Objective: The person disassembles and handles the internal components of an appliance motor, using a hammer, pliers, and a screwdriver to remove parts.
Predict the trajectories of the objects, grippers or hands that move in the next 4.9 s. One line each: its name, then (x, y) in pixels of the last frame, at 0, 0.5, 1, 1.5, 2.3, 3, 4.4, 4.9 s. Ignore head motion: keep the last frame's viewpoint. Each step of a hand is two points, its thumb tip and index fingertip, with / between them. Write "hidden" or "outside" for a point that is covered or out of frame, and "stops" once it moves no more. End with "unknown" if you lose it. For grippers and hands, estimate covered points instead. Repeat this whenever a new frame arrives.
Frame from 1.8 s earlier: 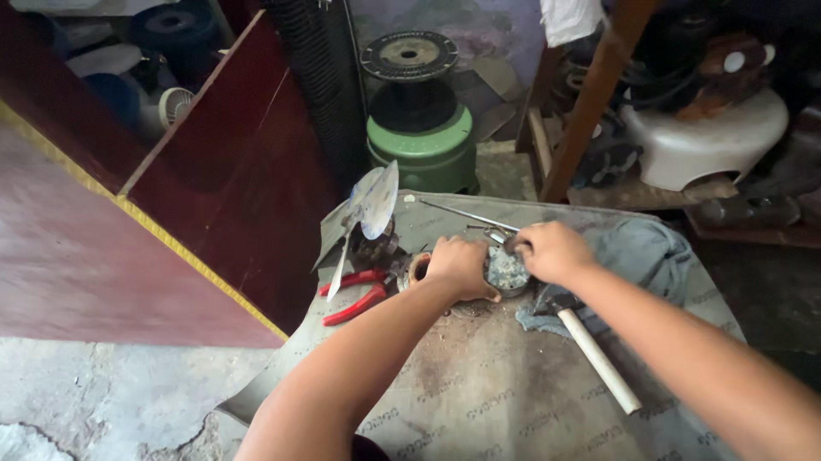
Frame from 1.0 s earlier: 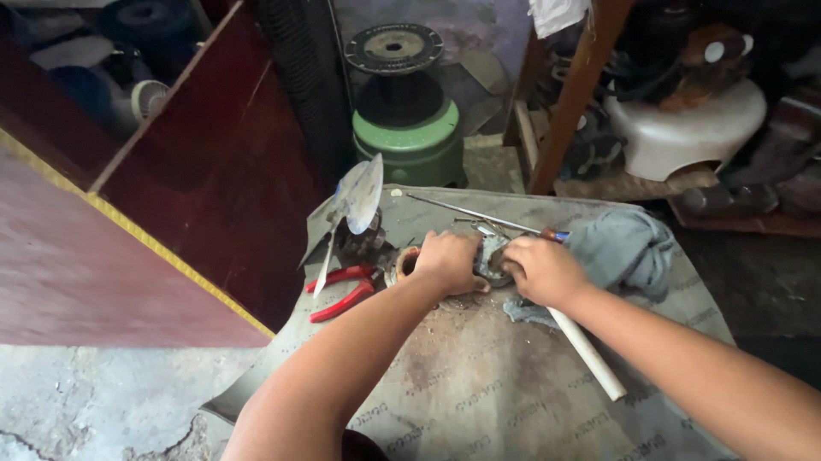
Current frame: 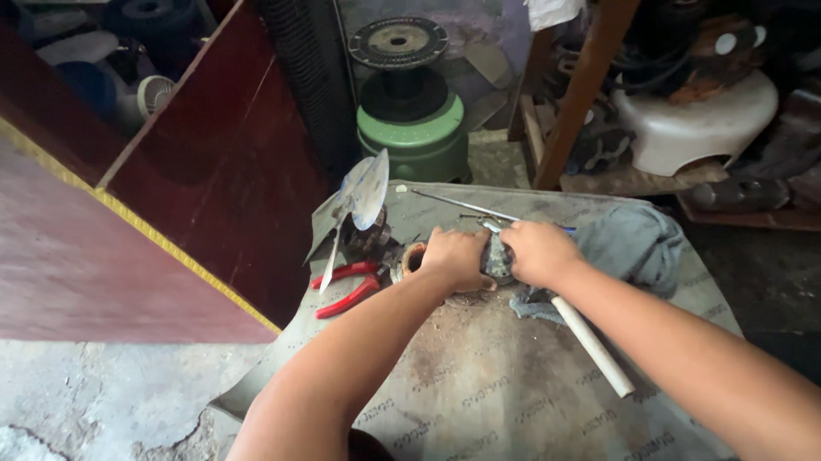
rusty flat metal tool: (508, 254) (505, 255) (508, 258) (514, 252) (496, 245) (493, 246) (491, 265) (486, 253)
right hand: (516, 256)/(509, 247) (508, 255)/(499, 246) (514, 269)/(501, 255) (520, 251)/(506, 247) (507, 252)/(492, 244) (506, 253)/(489, 244) (496, 267)/(493, 264) (500, 258)/(491, 254)

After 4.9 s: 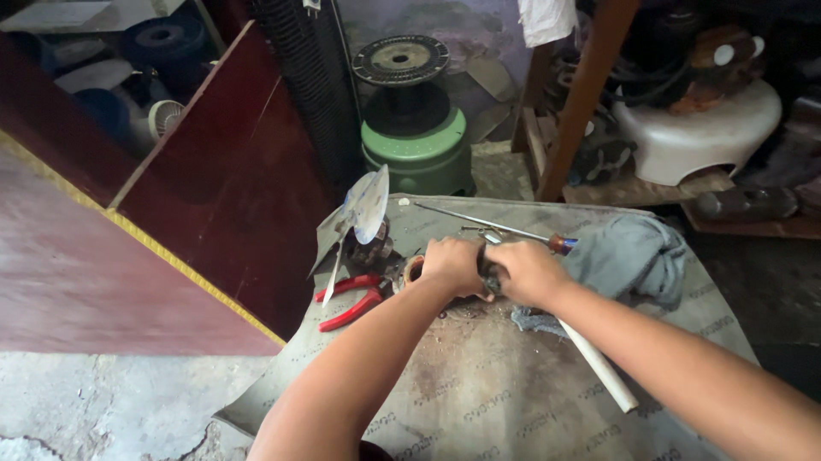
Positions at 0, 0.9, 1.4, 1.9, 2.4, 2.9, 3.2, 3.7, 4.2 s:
rusty flat metal tool: (486, 265) (496, 251) (495, 252) (498, 249) (504, 241) (496, 247) (518, 275) (515, 277) (516, 282)
right hand: (500, 270)/(490, 266) (507, 258)/(495, 251) (498, 261)/(492, 246) (500, 259)/(494, 245) (502, 252)/(498, 237) (495, 251)/(494, 240) (506, 263)/(507, 252) (507, 262)/(509, 254) (512, 260)/(507, 260)

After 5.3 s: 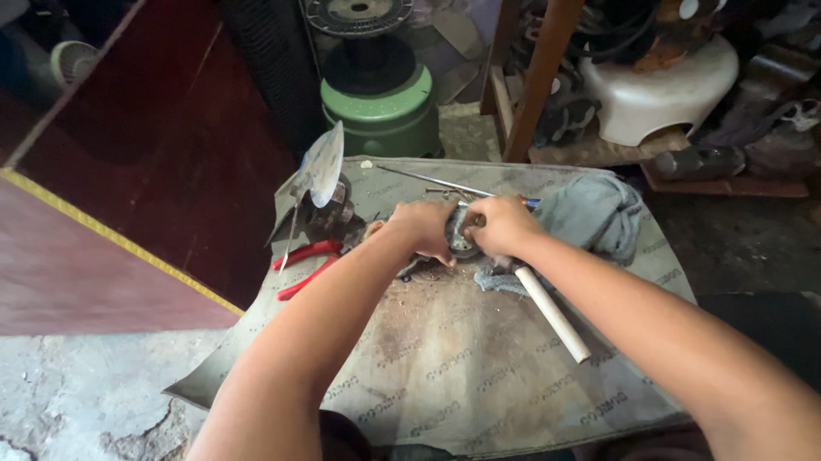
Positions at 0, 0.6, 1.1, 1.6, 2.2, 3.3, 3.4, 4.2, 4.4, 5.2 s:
rusty flat metal tool: (473, 222) (459, 216) (465, 216) (458, 215) (468, 217) (471, 218) (452, 217) (469, 205) (459, 215) (465, 211)
left hand: (448, 269)/(454, 215) (450, 254)/(460, 201) (452, 256)/(457, 198) (451, 256)/(457, 205) (452, 256)/(458, 203) (447, 223)/(461, 201) (446, 223)/(461, 200) (448, 259)/(465, 199) stops
right hand: (475, 235)/(473, 233) (477, 230)/(456, 221) (483, 224)/(470, 219) (477, 224)/(460, 218) (480, 225)/(468, 218) (475, 218)/(463, 208) (468, 234)/(460, 226) (479, 225)/(467, 218) (475, 232)/(463, 223) (480, 220)/(466, 213)

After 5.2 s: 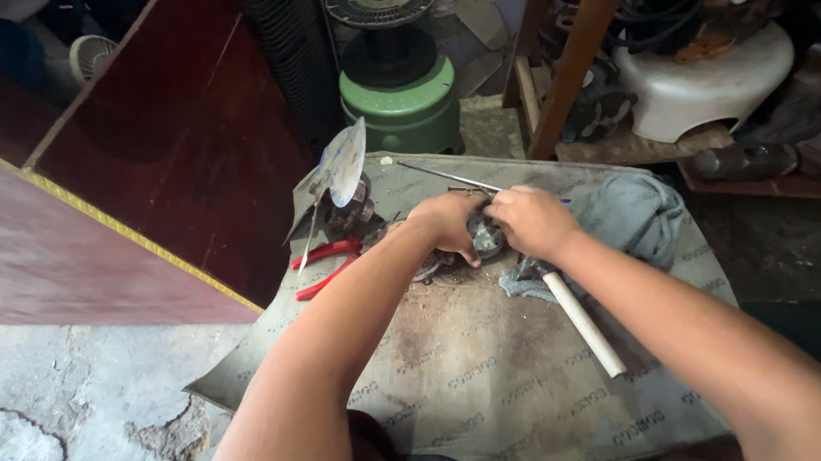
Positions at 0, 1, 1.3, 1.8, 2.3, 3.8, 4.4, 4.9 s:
motor stator with copper windings: (426, 265) (426, 265) (413, 251) (409, 260) (478, 193) (492, 210) (499, 203) (496, 205)
rusty flat metal tool: (489, 213) (499, 214) (482, 226) (485, 221) (505, 225) (505, 225) hidden hidden
left hand: (473, 267)/(484, 201) (471, 226)/(473, 179) (428, 257)/(441, 234) (406, 253)/(432, 225) (463, 170)/(449, 148) (481, 199)/(468, 161) (481, 202)/(469, 150) (479, 203)/(467, 186)
right hand: (505, 222)/(490, 215) (496, 218)/(489, 209) (480, 235)/(470, 220) (486, 243)/(479, 215) (504, 169)/(492, 159) (490, 211)/(510, 198) (496, 193)/(510, 167) (500, 197)/(524, 182)

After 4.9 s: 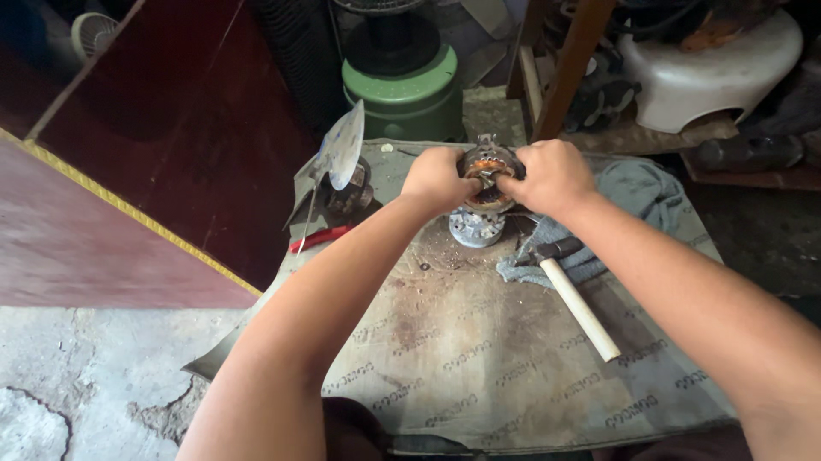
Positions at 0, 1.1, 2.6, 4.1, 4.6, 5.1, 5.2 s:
left hand: (477, 188)/(466, 172) (474, 192)/(449, 159) (469, 189)/(459, 159) (488, 170)/(453, 158) (472, 147)/(474, 162) (463, 149)/(463, 161) (468, 148)/(468, 159)
right hand: (498, 182)/(523, 167) (490, 171)/(494, 129) (488, 192)/(504, 171) (494, 184)/(507, 161) (516, 150)/(502, 162) (502, 155)/(492, 156) (502, 154)/(491, 157)

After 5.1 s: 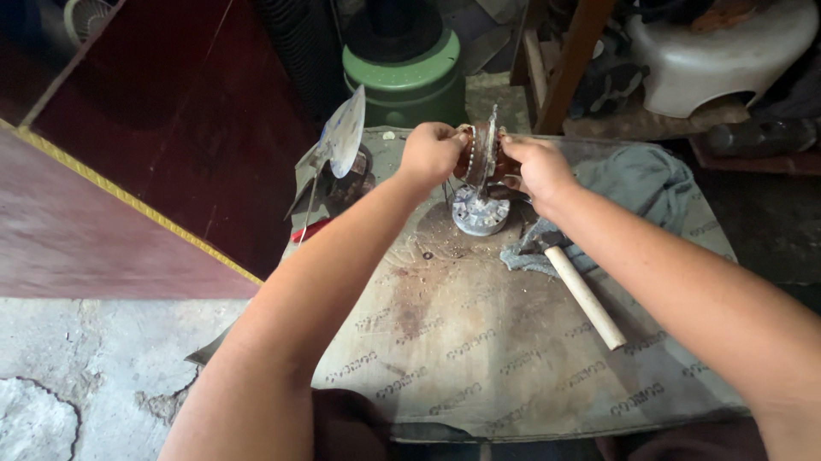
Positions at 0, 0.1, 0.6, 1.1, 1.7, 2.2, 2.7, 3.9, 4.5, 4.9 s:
left hand: (466, 135)/(466, 147) (471, 133)/(471, 145) (476, 153)/(468, 144) (469, 126)/(462, 150) (465, 134)/(453, 144) (480, 137)/(455, 159) (491, 145)/(466, 144) (482, 148)/(474, 161) (484, 154)/(467, 167) (484, 154)/(467, 166)
right hand: (505, 141)/(495, 142) (506, 140)/(494, 143) (505, 146)/(490, 147) (479, 148)/(481, 151) (488, 147)/(486, 149) (483, 150)/(482, 153) (488, 161)/(492, 159) (516, 131)/(509, 152) (498, 134)/(491, 156) (498, 132)/(489, 155)

